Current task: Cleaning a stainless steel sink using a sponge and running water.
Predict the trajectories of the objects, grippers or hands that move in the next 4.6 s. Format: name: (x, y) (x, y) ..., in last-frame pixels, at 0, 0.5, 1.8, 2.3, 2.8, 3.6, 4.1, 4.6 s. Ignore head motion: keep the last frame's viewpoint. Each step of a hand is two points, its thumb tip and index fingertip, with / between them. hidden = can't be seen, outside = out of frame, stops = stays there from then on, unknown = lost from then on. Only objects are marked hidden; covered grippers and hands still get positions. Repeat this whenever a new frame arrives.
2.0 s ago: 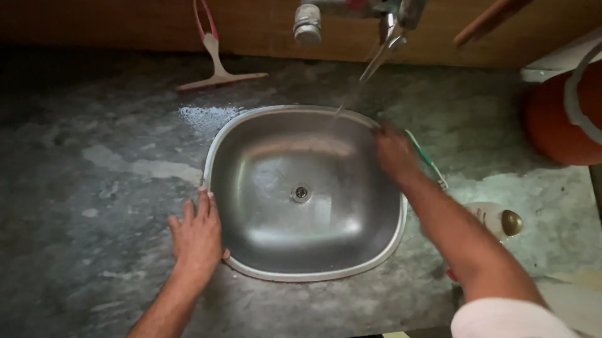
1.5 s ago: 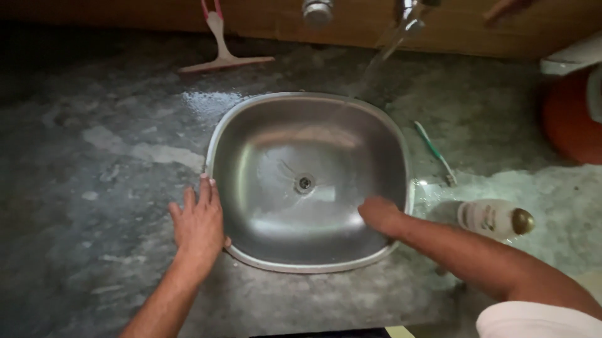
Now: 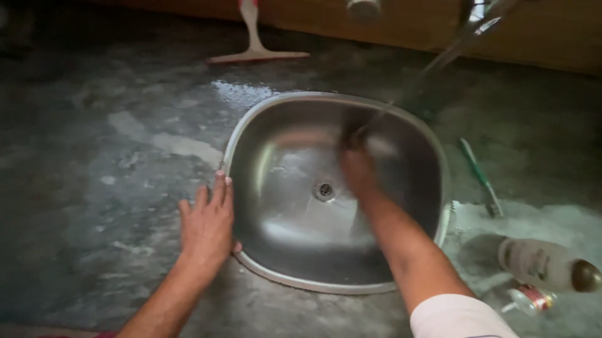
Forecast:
small green sponge: (356, 137) hidden (323, 183) (328, 161) (333, 141) (327, 249) (279, 253) (273, 258)
right hand: (349, 153)/(348, 150) (373, 174)/(377, 175) (332, 190)/(331, 185) (299, 208)/(298, 202) (350, 133)/(359, 133) (318, 253)/(315, 246) (276, 253)/(273, 249) (264, 257)/(261, 252)

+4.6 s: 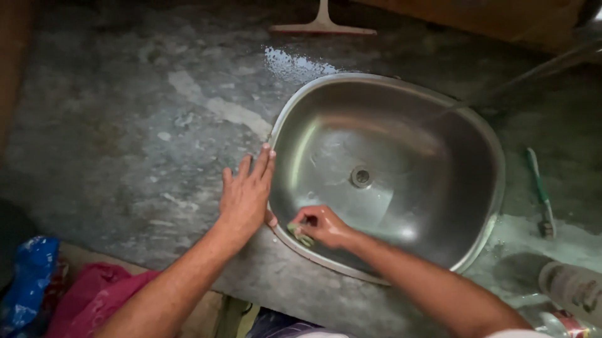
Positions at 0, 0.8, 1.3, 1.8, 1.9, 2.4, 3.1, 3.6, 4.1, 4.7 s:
small green sponge: (302, 234) (331, 245) (319, 240) (304, 235) (317, 241) (382, 263) (491, 200) (476, 152) (381, 169) (285, 186)
left hand: (271, 226)/(271, 154) (272, 225)/(271, 155) (272, 221)/(272, 157) (275, 223)/(275, 157) (277, 223)/(276, 157) (282, 225)/(280, 158) (286, 221)/(283, 155) (280, 217)/(278, 152) (281, 224)/(275, 156) (280, 225)/(276, 158)
right hand: (293, 231)/(291, 225) (326, 245)/(324, 244) (322, 244)/(319, 242) (310, 241)/(308, 240) (324, 248)/(324, 245) (395, 267)/(393, 269) (492, 200)/(492, 198) (462, 161)/(456, 170) (421, 203)/(420, 204) (287, 182)/(286, 176)

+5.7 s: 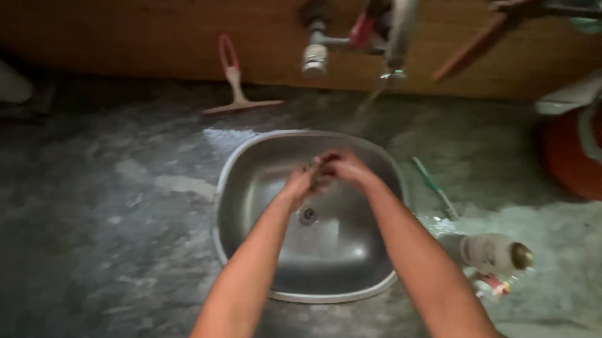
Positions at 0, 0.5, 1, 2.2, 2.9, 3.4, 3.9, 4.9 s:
small green sponge: (317, 172) (326, 167) (319, 159) (341, 166) (344, 172) (332, 178) (319, 184) hidden
left hand: (317, 157)/(314, 166) (333, 170)/(329, 162) (325, 161)/(325, 163) (351, 172)/(348, 155) (356, 176)/(347, 165) (329, 165)/(332, 168) (330, 195)/(322, 177) (294, 207)/(286, 224)
right hand: (328, 165)/(323, 160) (338, 143)/(325, 148) (330, 147)/(320, 147) (340, 143)/(347, 143) (335, 142)/(327, 151) (332, 147)/(326, 155) (337, 150)/(333, 148) (411, 66)/(411, 73)

